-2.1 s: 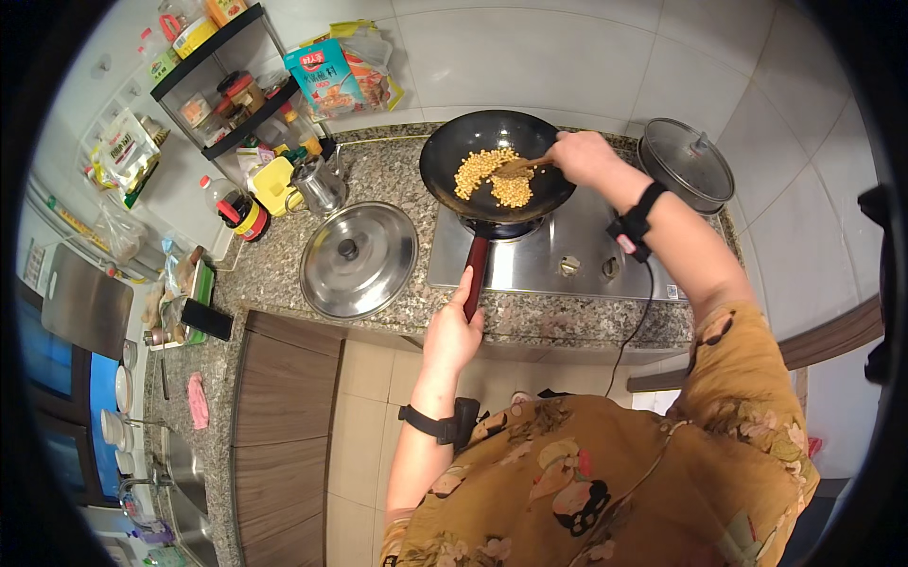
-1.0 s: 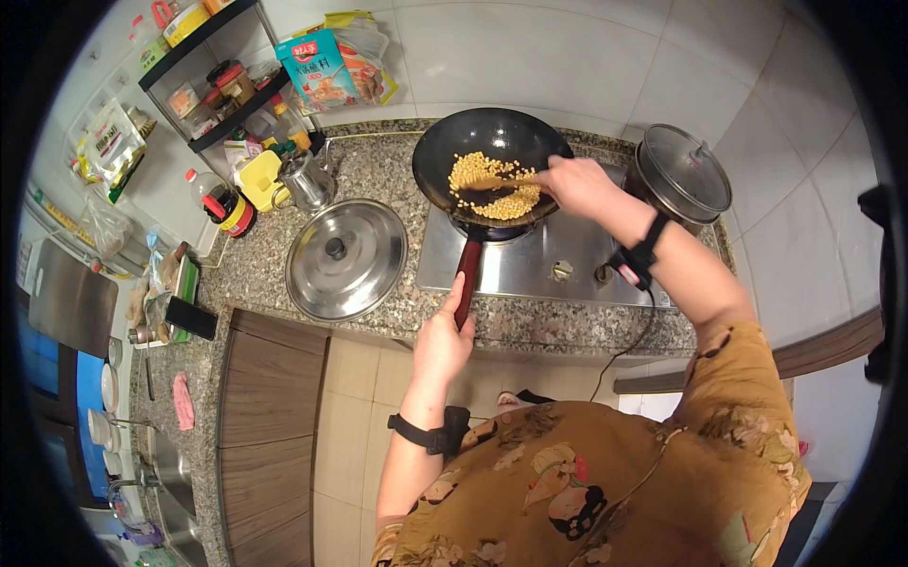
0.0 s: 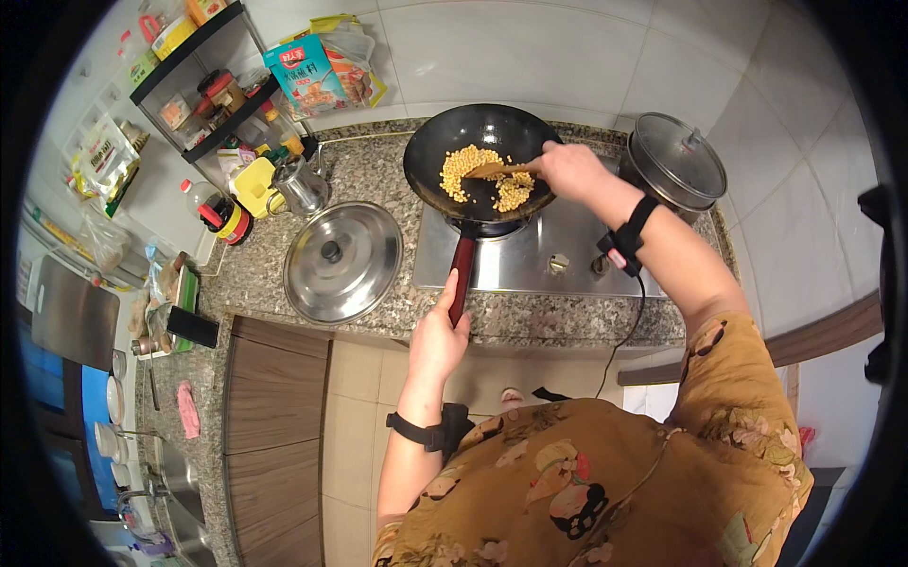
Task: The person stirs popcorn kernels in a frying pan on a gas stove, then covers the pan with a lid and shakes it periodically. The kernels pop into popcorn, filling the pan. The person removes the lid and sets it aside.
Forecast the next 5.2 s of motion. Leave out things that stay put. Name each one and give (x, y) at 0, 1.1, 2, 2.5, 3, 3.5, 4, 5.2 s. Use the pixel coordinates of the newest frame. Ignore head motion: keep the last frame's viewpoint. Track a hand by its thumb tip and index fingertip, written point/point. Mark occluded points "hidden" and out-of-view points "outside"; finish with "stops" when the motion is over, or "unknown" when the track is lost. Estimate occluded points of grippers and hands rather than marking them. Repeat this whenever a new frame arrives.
wooden spatula: (502, 170) (503, 197) (502, 191) (495, 170) (511, 171) (542, 164) (498, 147) (513, 163)
right hand: (548, 173)/(542, 173) (555, 198)/(547, 195) (552, 193)/(541, 191) (542, 175)/(541, 175) (553, 166)/(544, 161) (587, 156)/(579, 153) (533, 147)/(525, 142) (555, 164)/(553, 164)

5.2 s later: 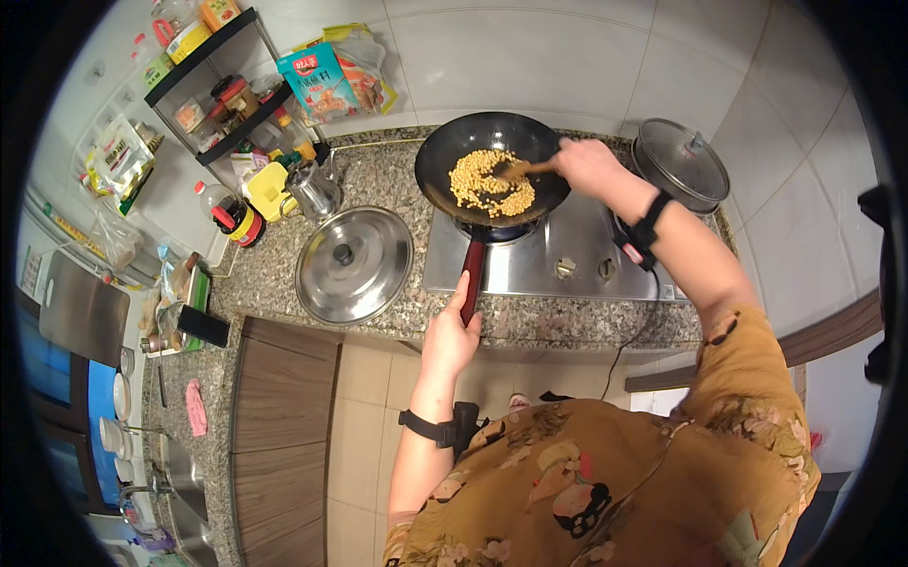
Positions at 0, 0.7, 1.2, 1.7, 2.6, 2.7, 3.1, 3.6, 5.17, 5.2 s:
wooden spatula: (526, 169) (510, 173) (495, 169) (540, 199) (500, 170) (515, 177) (499, 174) (512, 177) (503, 188) (504, 180)
right hand: (567, 171)/(565, 170) (552, 177)/(540, 175) (524, 171)/(518, 167) (584, 193)/(575, 188) (542, 175)/(542, 174) (553, 176)/(552, 178) (539, 175)/(533, 174) (554, 178)/(553, 177) (558, 181)/(553, 180) (549, 177)/(544, 175)

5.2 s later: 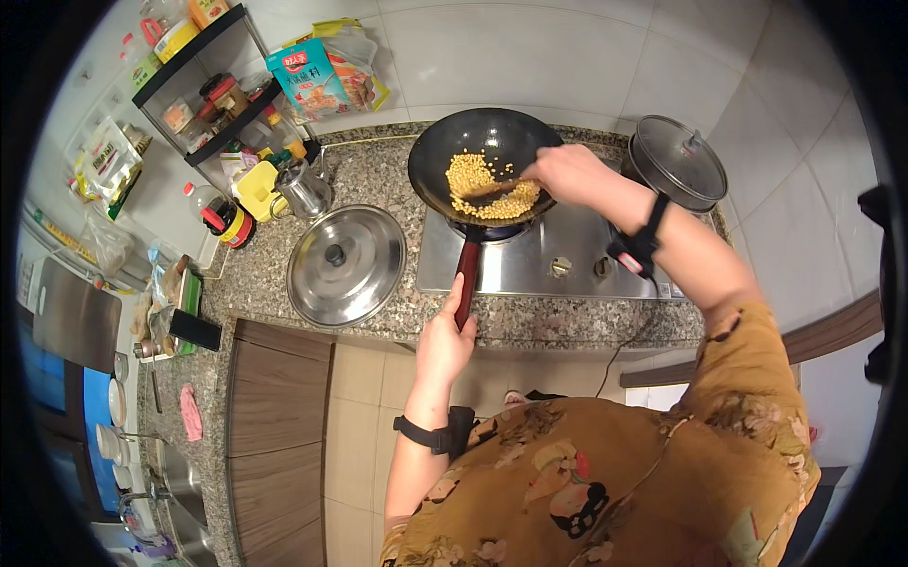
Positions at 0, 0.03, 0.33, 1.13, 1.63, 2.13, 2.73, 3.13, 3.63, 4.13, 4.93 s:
wooden spatula: (497, 187) (497, 178) (525, 197) (534, 164) (541, 189) (515, 197) (532, 198) (499, 194) (489, 175) (507, 163) (497, 172)
right hand: (553, 180)/(547, 179) (544, 176)/(538, 174) (577, 194)/(564, 195) (572, 163)/(569, 163) (583, 188)/(575, 185) (568, 192)/(564, 194) (581, 193)/(569, 190) (553, 190)/(543, 191) (534, 171)/(536, 172) (551, 163)/(546, 162) (544, 173)/(537, 172)

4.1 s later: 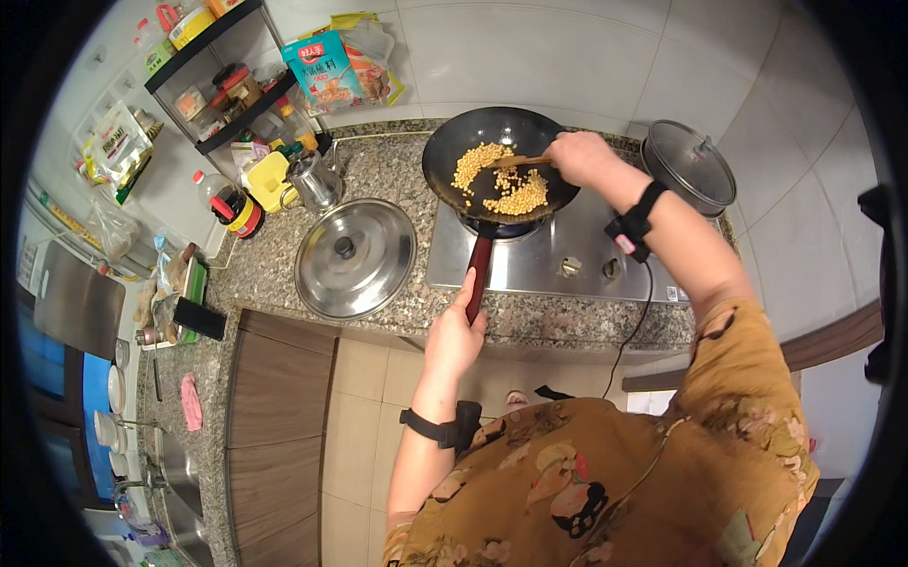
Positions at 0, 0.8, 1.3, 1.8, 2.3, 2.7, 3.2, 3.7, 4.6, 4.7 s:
wooden spatula: (518, 162) (508, 170) (522, 173) (514, 211) (523, 201) (543, 184) (578, 191) (549, 188) (514, 207) (521, 191)
steel lid with black knob: (355, 258) (355, 258) (355, 258) (347, 258) (349, 258) (399, 185) (485, 159) (479, 147) (489, 141) (497, 139)
black wok with red handle: (501, 164) (501, 170) (472, 157) (534, 174) stops
left hand: (482, 317)/(469, 270) (485, 315)/(470, 269) (476, 325)/(450, 277) (350, 263)/(338, 238) (350, 256)/(344, 242) (377, 177)/(370, 153) (472, 135)/(468, 122) (472, 118)/(467, 117) (492, 112)/(479, 116) (498, 108)/(487, 112)
right hand: (562, 163)/(557, 161) (555, 172)/(548, 171) (560, 175)/(554, 171) (565, 214)/(559, 209) (563, 212)/(556, 206) (583, 201)/(576, 198) (609, 210)/(602, 201) (574, 207)/(574, 208) (537, 236)/(538, 232) (536, 217)/(537, 215)

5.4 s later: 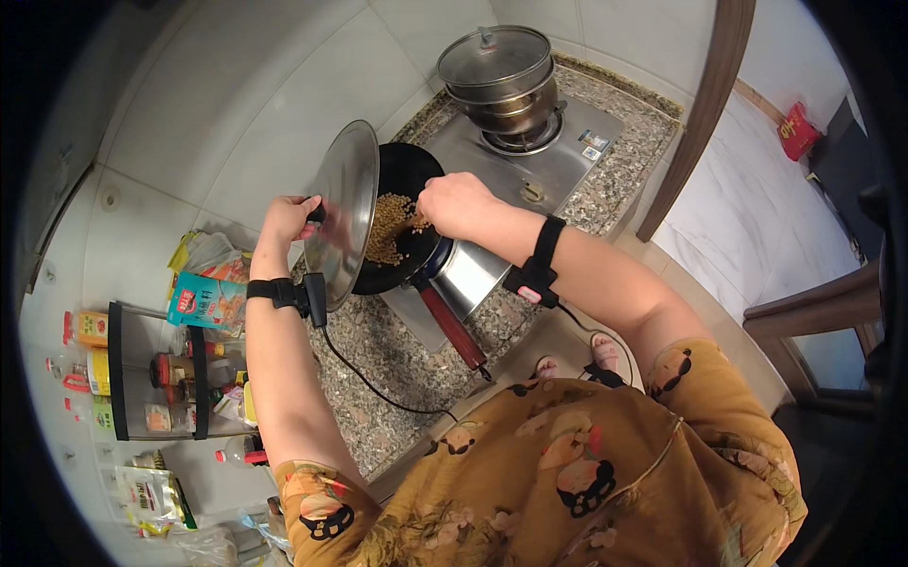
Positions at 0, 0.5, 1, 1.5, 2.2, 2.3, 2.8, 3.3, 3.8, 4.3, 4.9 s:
wooden spatula: (413, 211) (387, 215) (417, 229) (416, 220) (399, 202) (396, 221) (420, 216) (447, 209) (465, 193) stops
steel lid with black knob: (340, 215) (337, 217) (355, 215) (357, 219) (342, 221) (340, 223) (350, 228) (376, 226) (359, 234) (340, 234) (341, 232)
left hand: (318, 193)/(319, 202) (314, 197)/(315, 206) (333, 192)/(330, 200) (336, 197)/(330, 204) (321, 201)/(319, 208) (319, 202)/(317, 210) (325, 210)/(320, 216) (353, 207)/(344, 211) (343, 221)/(334, 218) (326, 227)/(311, 217) (327, 223)/(313, 216)
right hand: (436, 214)/(438, 213) (411, 220)/(415, 219) (445, 229)/(438, 232) (447, 220)/(449, 218) (422, 210)/(428, 209) (427, 222)/(431, 220) (458, 216)/(457, 212) (464, 213)/(448, 202) (516, 226)/(513, 218) (493, 230)/(495, 232) (491, 231)/(491, 230)

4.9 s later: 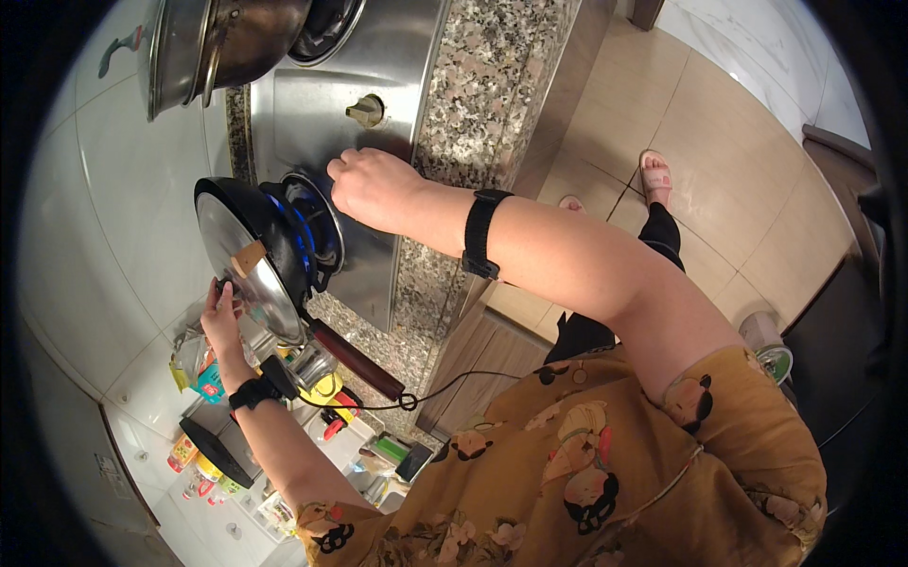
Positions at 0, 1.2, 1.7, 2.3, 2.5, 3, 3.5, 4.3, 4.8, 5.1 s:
wooden spatula: (248, 258) (248, 258) (248, 258) (248, 258) (258, 256) (264, 294) (278, 275) (258, 325) (242, 312) (252, 267)
steel lid with black knob: (247, 268) (243, 262) (243, 259) (256, 246) stops
brass stove knob: (342, 184) (342, 183) (340, 186) (319, 235) (311, 255) (291, 315) (291, 315) (291, 315) hidden hidden
left hand: (226, 284)/(217, 277) (224, 276)/(215, 270) (225, 276)/(213, 268) (241, 263)/(225, 253) (239, 258)/(220, 248) (240, 254)/(223, 241) (235, 246)/(223, 237) (233, 248)/(225, 241) (240, 247)/(229, 237) (234, 248)/(221, 242)
right hand: (353, 198)/(357, 192) (353, 198)/(356, 191) (351, 206)/(354, 200) (284, 298)/(228, 275) (284, 257)/(276, 241) (267, 278)/(273, 266) (290, 275)/(291, 267) (239, 305)/(247, 289) (256, 306)/(256, 295) (277, 275)/(261, 263)

